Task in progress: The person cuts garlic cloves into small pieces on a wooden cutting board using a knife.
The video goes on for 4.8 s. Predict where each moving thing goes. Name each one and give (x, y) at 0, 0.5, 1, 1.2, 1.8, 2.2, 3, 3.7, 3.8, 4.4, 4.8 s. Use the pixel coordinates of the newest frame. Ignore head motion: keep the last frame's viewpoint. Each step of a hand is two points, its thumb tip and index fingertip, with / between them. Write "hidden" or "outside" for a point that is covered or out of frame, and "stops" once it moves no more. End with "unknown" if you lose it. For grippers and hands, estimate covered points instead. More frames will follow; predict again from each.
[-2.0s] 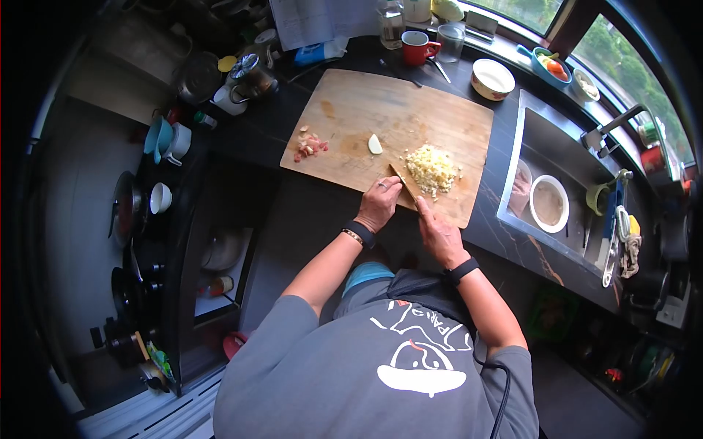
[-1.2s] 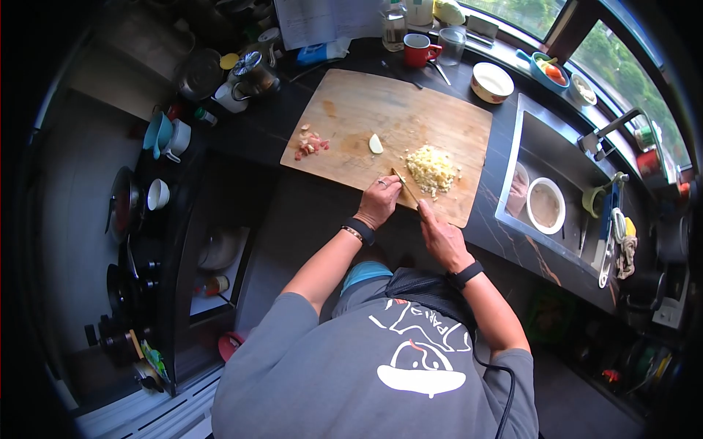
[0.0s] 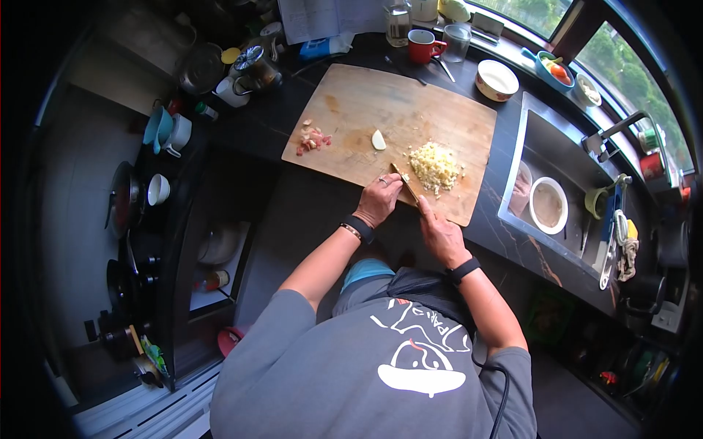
kitchen knife with wooden handle: (411, 190) (419, 198) (410, 192) (421, 191) (422, 194) (418, 191) (421, 196) (427, 193) (423, 196) stops
right hand: (421, 220)/(421, 196) (430, 230)/(430, 203) (422, 221)/(421, 197) (430, 224)/(431, 198) (433, 227)/(433, 200) (429, 222)/(430, 197) (431, 227)/(431, 201) (439, 229)/(440, 205) (435, 228)/(434, 203) stops

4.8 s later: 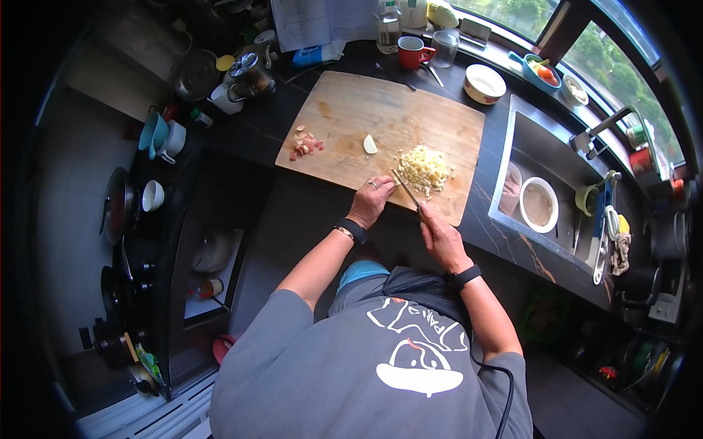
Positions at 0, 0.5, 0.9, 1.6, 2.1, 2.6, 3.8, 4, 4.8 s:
kitchen knife with wooden handle: (412, 196) (407, 194) (421, 195) (410, 200) (407, 196) (416, 196) (406, 198) (401, 202) (398, 192)
left hand: (391, 189)/(392, 183) (392, 189)/(394, 185) (392, 189)/(394, 185) (392, 189)/(394, 185) (392, 190)/(393, 185) (390, 190)/(393, 185) (380, 195)/(380, 187) (375, 192)/(368, 185) (370, 159)/(366, 156)

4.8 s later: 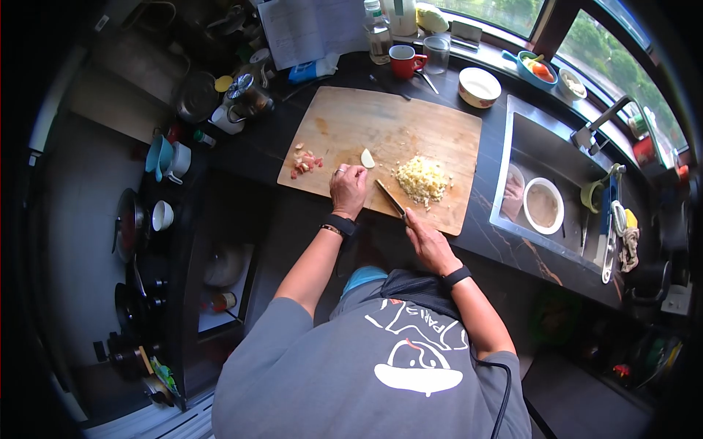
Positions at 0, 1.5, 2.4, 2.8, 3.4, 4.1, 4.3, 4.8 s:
kitchen knife with wooden handle: (397, 204) (444, 200) (481, 202) (486, 207) (484, 208) (484, 208) (482, 206) (478, 208)
left hand: (367, 173)/(364, 171) (424, 209)/(426, 180) (436, 243)/(451, 210) (454, 229)/(457, 189) (457, 190)/(442, 168) (400, 138)/(401, 129) (393, 145)/(401, 136) (400, 141)/(411, 132)
right hand: (409, 235)/(408, 211) (459, 224)/(452, 204) (476, 225)/(489, 207) (481, 227)/(496, 209) (479, 231)/(494, 214) (479, 232)/(494, 214) (477, 229)/(492, 211) (474, 231)/(488, 213)

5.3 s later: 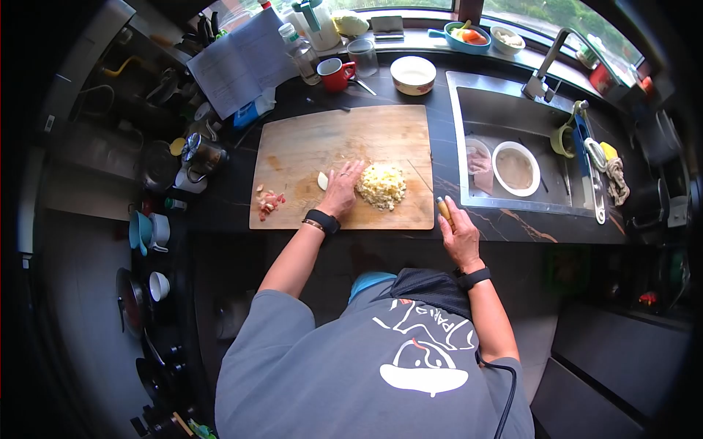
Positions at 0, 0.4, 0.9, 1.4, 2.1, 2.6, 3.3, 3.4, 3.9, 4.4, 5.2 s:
kitchen knife with wooden handle: (433, 192) (432, 194) (427, 196) (419, 197) (375, 223) (371, 210) (363, 216) (362, 216) (360, 216) (360, 211) (363, 218)
large peeled garlic clove: (323, 181) (323, 181) (323, 181) (323, 181) (317, 188) (348, 210) stops
left hand: (347, 185)/(358, 160) (353, 180)/(365, 159) (349, 180)/(355, 154) (351, 188)/(344, 163) (324, 190)/(312, 179) (350, 219)/(345, 210) stops
right hand: (442, 218)/(448, 195) (441, 220)/(448, 197) (436, 223)/(442, 202) (431, 222)/(434, 201) (395, 245)/(388, 222) (387, 233)/(383, 211) (379, 242)/(370, 218) (378, 242)/(369, 217) (379, 242)/(369, 220) stops

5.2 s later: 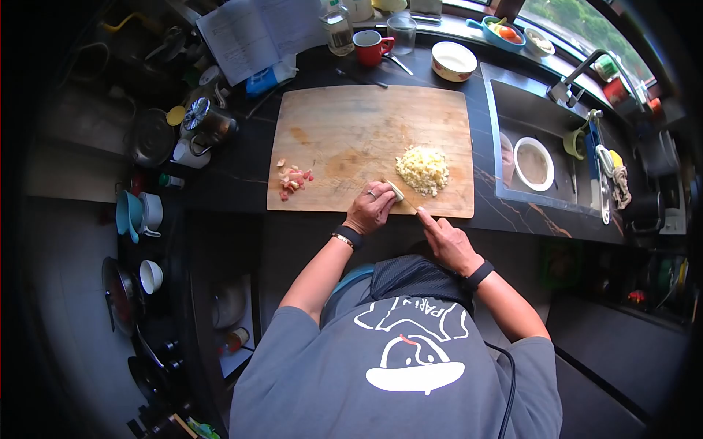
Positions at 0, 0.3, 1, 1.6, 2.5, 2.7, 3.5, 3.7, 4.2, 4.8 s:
kitchen knife with wooden handle: (409, 203) (403, 198) (409, 204) (423, 218) (404, 203) (423, 221) (399, 200) (419, 220) (405, 206) (428, 228)
right hand: (426, 233)/(420, 209) (422, 230)/(415, 205) (426, 236)/(420, 210) (444, 254)/(439, 230) (420, 236)/(415, 212) (443, 254)/(437, 230) (416, 232)/(411, 208) (438, 253)/(432, 228) (422, 241)/(416, 215) (449, 262)/(444, 237)

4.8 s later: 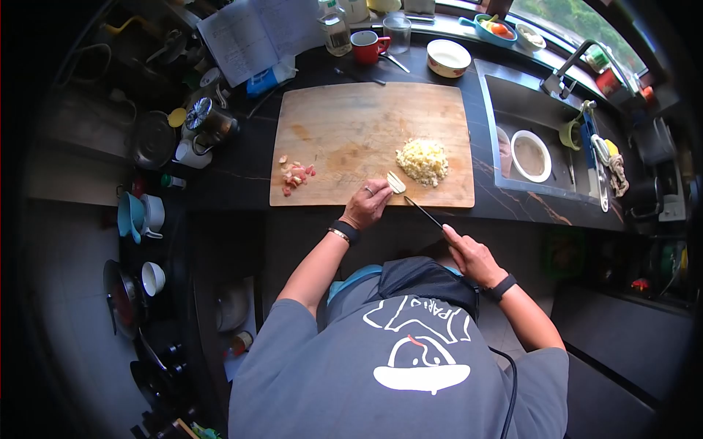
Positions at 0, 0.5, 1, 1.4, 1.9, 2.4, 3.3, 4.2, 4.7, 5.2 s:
kitchen knife with wooden handle: (431, 217) (402, 194) (432, 221) (404, 196) (419, 211) (405, 198) (453, 205) (414, 188) stops
right hand: (453, 250)/(446, 225) (420, 226)/(413, 200) (452, 253)/(445, 227) (424, 228)/(416, 204) (443, 244)/(434, 219) (426, 232)/(419, 207) (467, 242)/(466, 217) (433, 217)/(427, 194) stops

